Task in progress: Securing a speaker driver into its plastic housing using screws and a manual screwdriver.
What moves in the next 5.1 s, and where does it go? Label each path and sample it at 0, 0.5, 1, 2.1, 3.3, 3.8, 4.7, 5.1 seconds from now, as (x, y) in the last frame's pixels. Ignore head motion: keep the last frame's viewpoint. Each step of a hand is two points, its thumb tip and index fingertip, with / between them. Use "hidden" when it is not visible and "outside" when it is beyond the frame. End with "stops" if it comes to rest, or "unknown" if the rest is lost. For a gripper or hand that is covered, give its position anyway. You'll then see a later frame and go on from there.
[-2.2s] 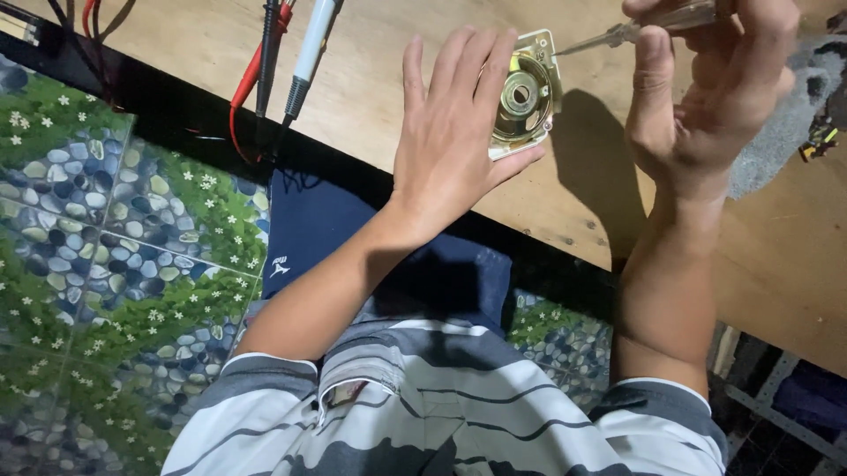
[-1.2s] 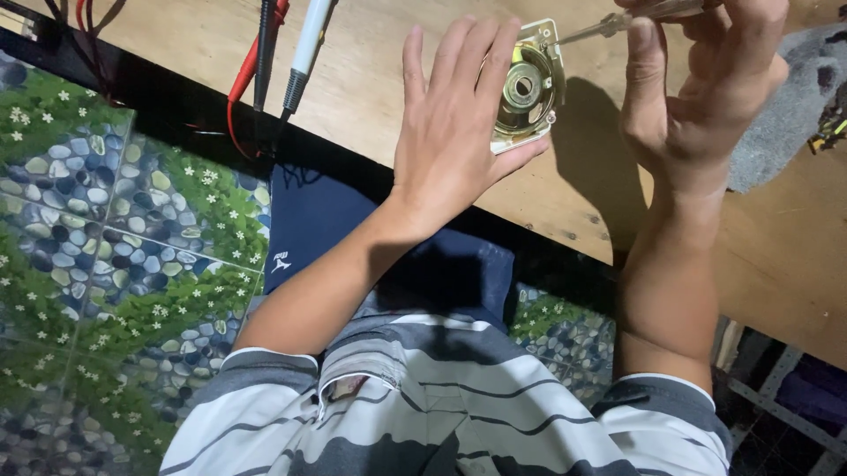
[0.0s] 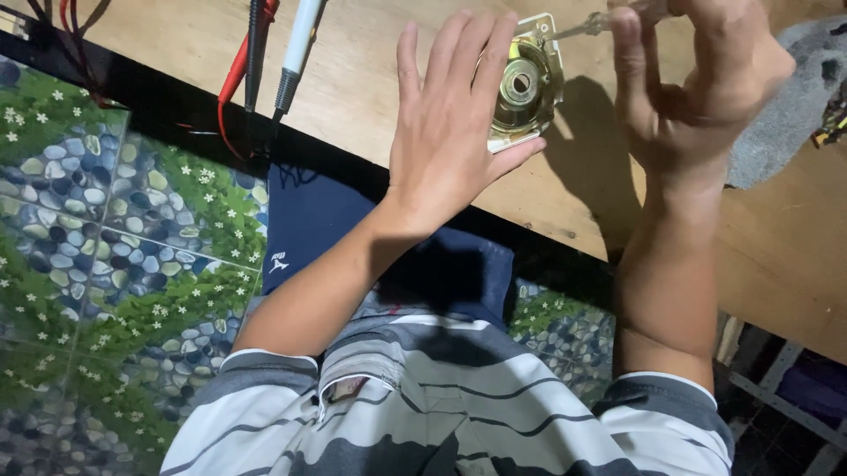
brass speaker driver on cream plastic plate: (519, 85) (511, 84) (513, 85) (549, 36) (540, 37) (535, 27) (530, 17) (525, 2)
clear-handled screwdriver: (611, 20) (588, 15) (545, 13) outside outside outside outside outside
left hand: (541, 140)/(504, 17) (530, 140)/(502, 17) (527, 150)/(515, 11) (567, 110)/outside (558, 110)/outside (555, 105)/outside (552, 92)/outside (575, 70)/outside

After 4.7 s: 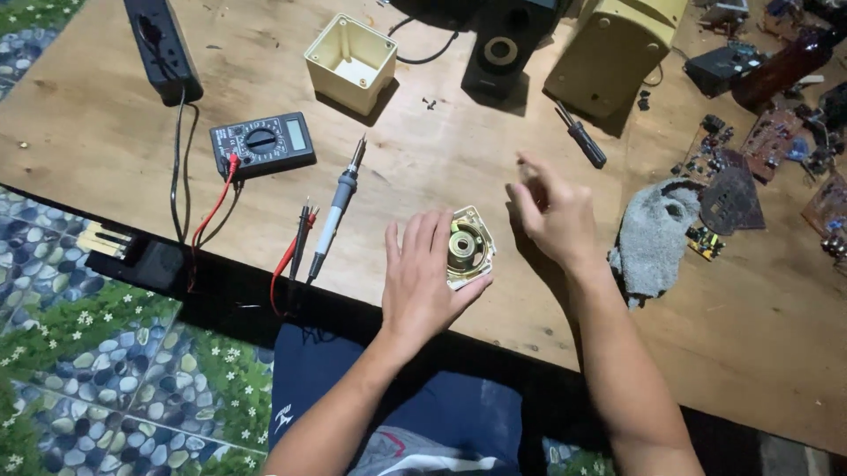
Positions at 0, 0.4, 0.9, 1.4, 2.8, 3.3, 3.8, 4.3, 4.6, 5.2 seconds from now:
brass speaker driver on cream plastic plate: (464, 247) (458, 241) (448, 241) (458, 244) (458, 244) (458, 244) (458, 244) (458, 244) (458, 244) hidden
clear-handled screwdriver: (524, 178) (510, 199) (508, 197) (505, 194) hidden (494, 200) stops
cream plastic box housing: (351, 63) (351, 63) (351, 63) (351, 63) (351, 63) (397, 67) (529, 213) (523, 259) (522, 263) (512, 257)
left hand: (489, 282)/(450, 210) (495, 269)/(437, 209) (478, 275)/(412, 210) (482, 309)/(412, 220) (420, 311)/(412, 258) (409, 318)/(396, 265) (400, 261)/(386, 209) (496, 289)/(476, 236) (443, 263)/(424, 229) (498, 332)/(447, 230)
right hand: (512, 183)/(519, 154) (503, 206)/(503, 180) (485, 211)/(482, 193) (493, 214)/(483, 204) (366, 104)/(362, 52) (412, 76)/(412, 59) (578, 166)/(541, 170) (555, 237)/(553, 266) (539, 222)/(546, 260) (521, 221)/(529, 253)

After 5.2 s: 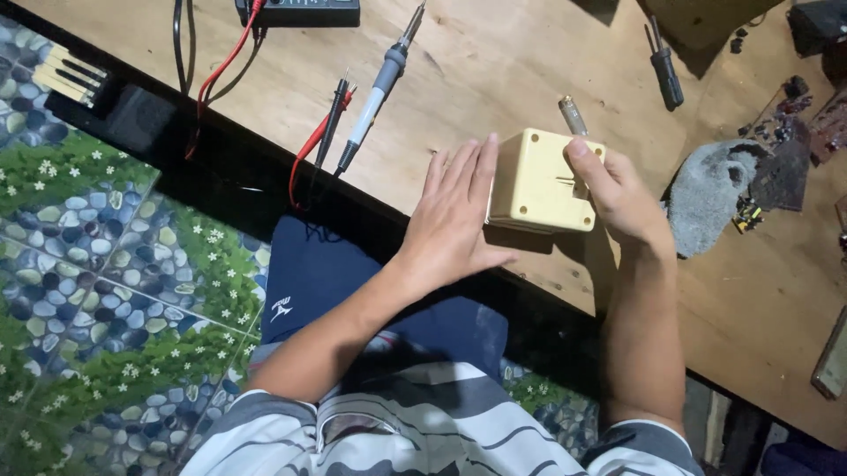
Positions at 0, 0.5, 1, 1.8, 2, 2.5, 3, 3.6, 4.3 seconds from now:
cream plastic box housing: (547, 180) (537, 182) (535, 182) (531, 179) (529, 176) (519, 168) (516, 165) (515, 164) (494, 140)
left hand: (510, 257)/(490, 134) (503, 244)/(495, 121) (509, 245)/(491, 119) (469, 239)/(483, 106) (474, 246)/(488, 106) (489, 216)/(513, 112) (496, 209)/(511, 112) (502, 223)/(509, 110) (517, 183)/(466, 103)
right hand: (574, 140)/(568, 179) (569, 146)/(546, 153) (551, 252)/(566, 126) (527, 234)/(553, 130) (522, 230)/(550, 128) (508, 215)/(569, 105) (533, 177)/(569, 85) (490, 195)/(560, 98) (593, 186)/(616, 145)

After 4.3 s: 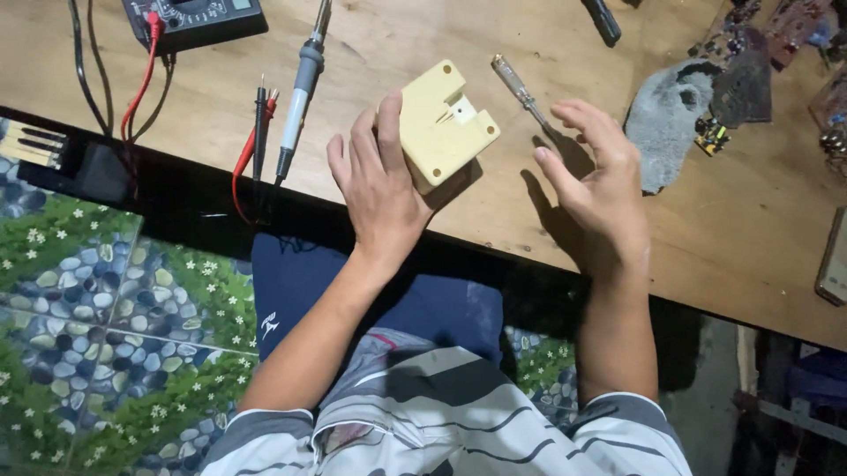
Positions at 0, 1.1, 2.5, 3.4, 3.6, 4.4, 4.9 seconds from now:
clear-handled screwdriver: (523, 95) (523, 95) (609, 119) (537, 92) stops
left hand: (469, 166)/(392, 97) (464, 169)/(385, 99) (466, 167)/(386, 104) (458, 157)/(375, 95) (454, 161)/(379, 94) (449, 162)/(384, 94) (446, 159)/(383, 98)
right hand: (543, 156)/(556, 109) (542, 68)/(550, 26) (592, 127)/(613, 73) outside outside outside (457, 145)/(453, 131)

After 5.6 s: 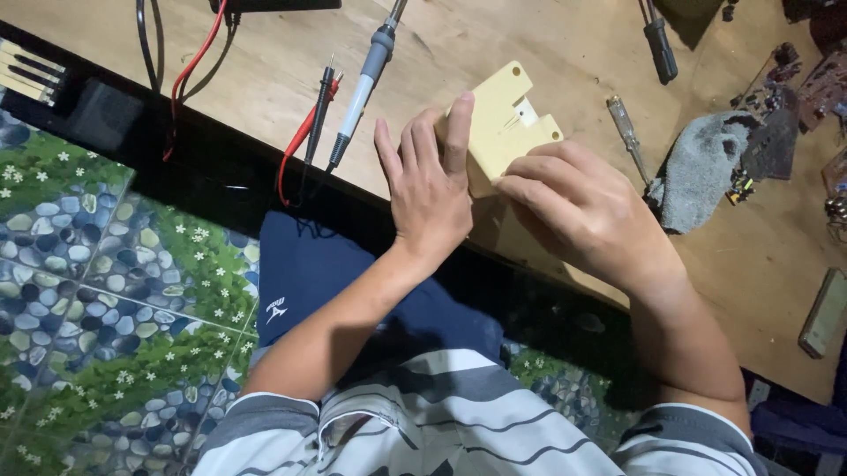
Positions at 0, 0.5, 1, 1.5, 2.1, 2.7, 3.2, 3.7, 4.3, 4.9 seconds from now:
clear-handled screwdriver: (629, 138) (629, 138) (629, 138) (633, 112) (682, 155) (593, 186) (567, 176) (580, 180) (612, 181) (767, 176)
left hand: (458, 166)/(460, 98) (502, 167)/(458, 96) (508, 169)/(457, 98) (510, 166)/(456, 96) (512, 172)/(455, 100) (515, 167)/(455, 96) (499, 212)/(460, 105) (501, 185)/(455, 93) (476, 182)/(463, 105) (501, 192)/(459, 106)
right hand: (517, 201)/(503, 178) (570, 163)/(595, 118) (591, 154)/(604, 118) (622, 116)/(632, 80) (688, 147)/(747, 130) (599, 184)/(633, 154) (557, 196)/(583, 150) (553, 192)/(594, 147) (554, 180)/(585, 152) (733, 167)/(846, 153)

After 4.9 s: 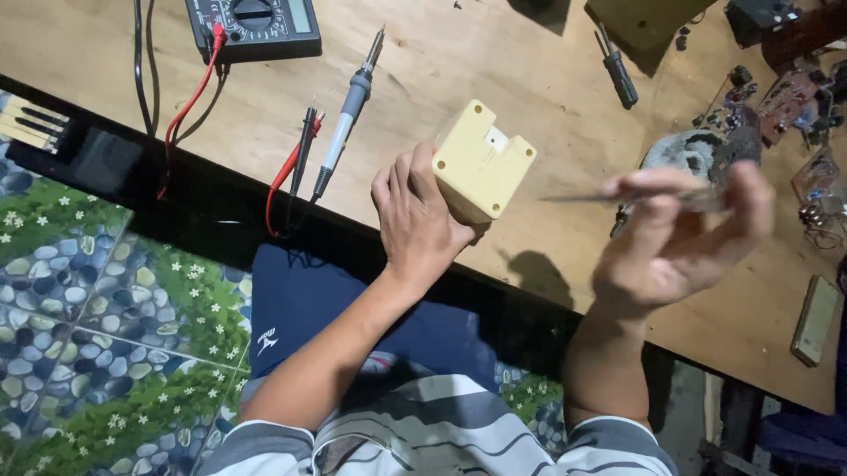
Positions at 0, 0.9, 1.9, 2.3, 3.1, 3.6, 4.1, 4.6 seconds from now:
brass speaker driver on cream plastic plate: hidden (447, 138) (464, 173) stops
clear-handled screwdriver: (648, 197) hidden (602, 224) (608, 234) (590, 223) (604, 208) (620, 234) (604, 228)
cream plastic box housing: (482, 161) (498, 153) (550, 120) (548, 118) (590, 138) (632, 128) (582, 191) (564, 196)
left hand: (477, 217)/(430, 142) (462, 227)/(430, 134) (484, 205)/(421, 137) (484, 204)/(421, 136) (465, 233)/(427, 170) (453, 238)/(423, 177) (452, 238)/(402, 177) (451, 240)/(407, 178)
right hand: (667, 187)/(746, 173) (489, 197)/(536, 139) (613, 119)/(569, 158) (587, 131)/(571, 151) (635, 135)/(616, 114) (682, 135)/(642, 119) (563, 219)/(630, 189) (551, 236)/(609, 202)

